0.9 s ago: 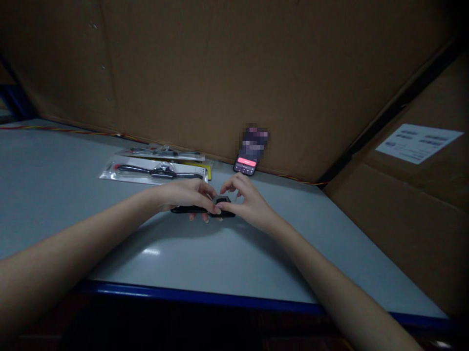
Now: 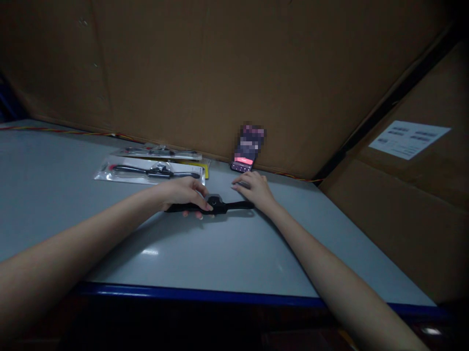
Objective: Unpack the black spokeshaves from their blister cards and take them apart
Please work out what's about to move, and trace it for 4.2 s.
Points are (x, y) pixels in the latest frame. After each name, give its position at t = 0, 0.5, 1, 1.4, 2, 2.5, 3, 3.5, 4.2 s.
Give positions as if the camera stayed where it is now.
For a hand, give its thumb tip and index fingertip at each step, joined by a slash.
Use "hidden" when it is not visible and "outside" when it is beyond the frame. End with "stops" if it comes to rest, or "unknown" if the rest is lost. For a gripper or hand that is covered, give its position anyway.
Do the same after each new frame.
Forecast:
black spokeshave: (217, 207) (216, 204) (215, 205) (218, 202) (217, 201) (216, 197) (215, 198) (216, 192) (215, 193)
small silver thumb screw: hidden (230, 202) (220, 205) (223, 199) (221, 195) hidden hidden hidden (219, 188)
left hand: (216, 211)/(212, 207) (218, 206)/(214, 205) (219, 206)/(217, 208) (220, 204)/(218, 203) (229, 204)/(224, 203) (224, 200)/(218, 198) (221, 202)/(217, 198) (215, 196)/(216, 193) (216, 196)/(218, 194)
right hand: (234, 185)/(234, 184) (225, 183)/(226, 180) (218, 198)/(223, 194) (224, 193)/(225, 188) (217, 186)/(223, 187) (219, 192)/(218, 195) (223, 195)/(213, 193) (223, 192)/(217, 191) (220, 193)/(215, 185)

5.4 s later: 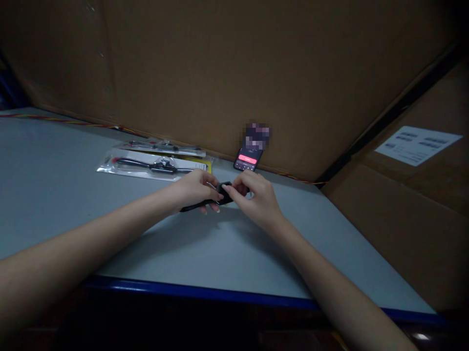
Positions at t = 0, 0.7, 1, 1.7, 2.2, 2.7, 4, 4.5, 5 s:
black spokeshave: (224, 194) (220, 189) (224, 193) (224, 195) (221, 188) (222, 187) (225, 186) (223, 186) (221, 183)
left hand: (224, 198)/(225, 194) (220, 193)/(221, 189) (225, 198)/(227, 193) (226, 200)/(226, 194) (223, 192)/(223, 188) (222, 192)/(222, 188) (223, 192)/(226, 178) (223, 191)/(225, 177) (218, 188)/(221, 174)
right hand: (228, 187)/(236, 195) (227, 189)/(226, 186) (228, 187)/(225, 184) (234, 187)/(231, 175) (228, 189)/(228, 193) (234, 190)/(227, 191) (231, 180)/(234, 189) (226, 186)/(226, 192) (234, 185)/(227, 180)

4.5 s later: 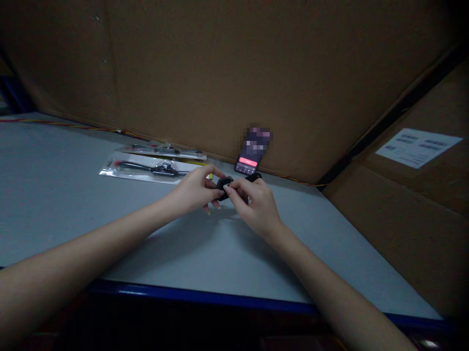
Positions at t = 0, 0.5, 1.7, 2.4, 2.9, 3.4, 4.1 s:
right hand: (228, 190)/(228, 196) (236, 189)/(229, 184) (231, 185)/(232, 196) (229, 192)/(233, 198) (231, 196)/(226, 186) (226, 193)/(230, 195) (225, 208)/(228, 191)

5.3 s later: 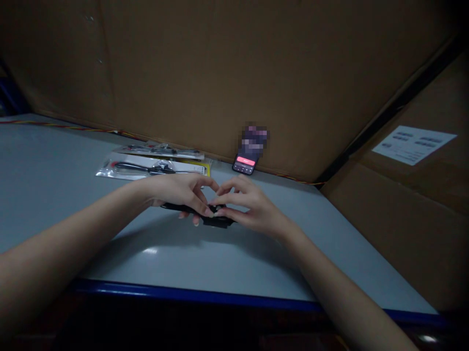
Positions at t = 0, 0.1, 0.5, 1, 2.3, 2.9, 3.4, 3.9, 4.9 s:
black spokeshave: (218, 216) (216, 222) (217, 217) (217, 200) (218, 199) (216, 203) (215, 199) (214, 202) (197, 167)
small silver thumb screw: (217, 212) (216, 216) (217, 211) (217, 196) (217, 195) (216, 199) hidden hidden hidden
left hand: (215, 218)/(223, 200) (213, 222)/(219, 204) (213, 219)/(224, 200) (214, 204)/(217, 194) (216, 204)/(215, 205) (215, 206)/(215, 209) (218, 204)/(217, 207) (217, 208)/(214, 210) (196, 170)/(193, 173)
right hand: (219, 213)/(212, 207) (219, 221)/(210, 214) (229, 196)/(218, 187) (219, 214)/(211, 190) (218, 213)/(215, 190) (223, 204)/(213, 193) (218, 196)/(224, 197) (215, 199)/(223, 202) (242, 178)/(242, 183)

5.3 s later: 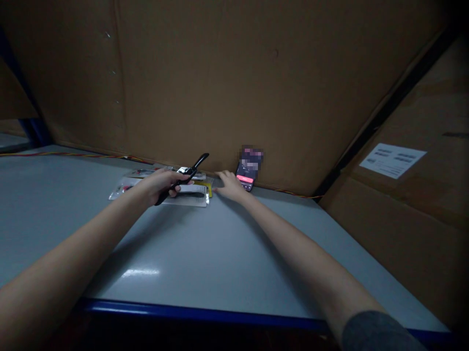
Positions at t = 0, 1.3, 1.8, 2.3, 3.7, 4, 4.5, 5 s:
black spokeshave: (184, 175) (180, 186) (194, 203) (218, 193) (245, 202) (244, 202) (255, 197) (264, 193)
clear plastic blister cover: (196, 175) (220, 154) (167, 208) (213, 191) (255, 201) (249, 201) (261, 192) (269, 190)
yellow backing card: hidden hidden (175, 176) (175, 176) (175, 176) (183, 170) (184, 146) (168, 176)
left hand: (194, 180)/(191, 180) (177, 186)/(181, 185) (186, 182)/(195, 203) (210, 204)/(223, 193) (201, 178)/(200, 173) (201, 175)/(199, 170) (208, 162)/(214, 159) (203, 198)/(214, 192)
right hand: (216, 189)/(214, 174) (254, 152)/(249, 148) (241, 197)/(232, 188) (245, 192)/(258, 169) (250, 196)/(244, 193) (249, 197)/(244, 194) (258, 193)/(256, 190) (268, 191)/(268, 188)

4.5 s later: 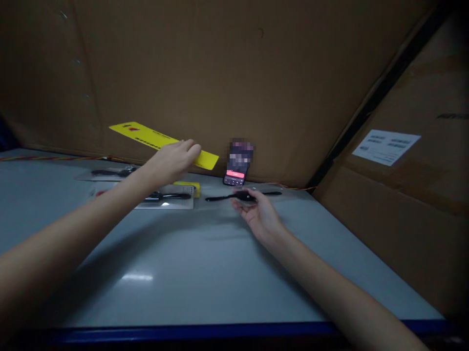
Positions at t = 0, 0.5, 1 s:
black spokeshave: (244, 196) (254, 191) (251, 193)
clear plastic blister cover: (244, 196) (255, 189) (252, 192)
yellow backing card: (163, 143) (147, 178) (140, 171)
left hand: (189, 160)/(198, 156) (186, 200)/(200, 193) (184, 198)/(198, 189)
right hand: (248, 191)/(245, 188) (258, 188)/(257, 185) (255, 190)/(253, 187)

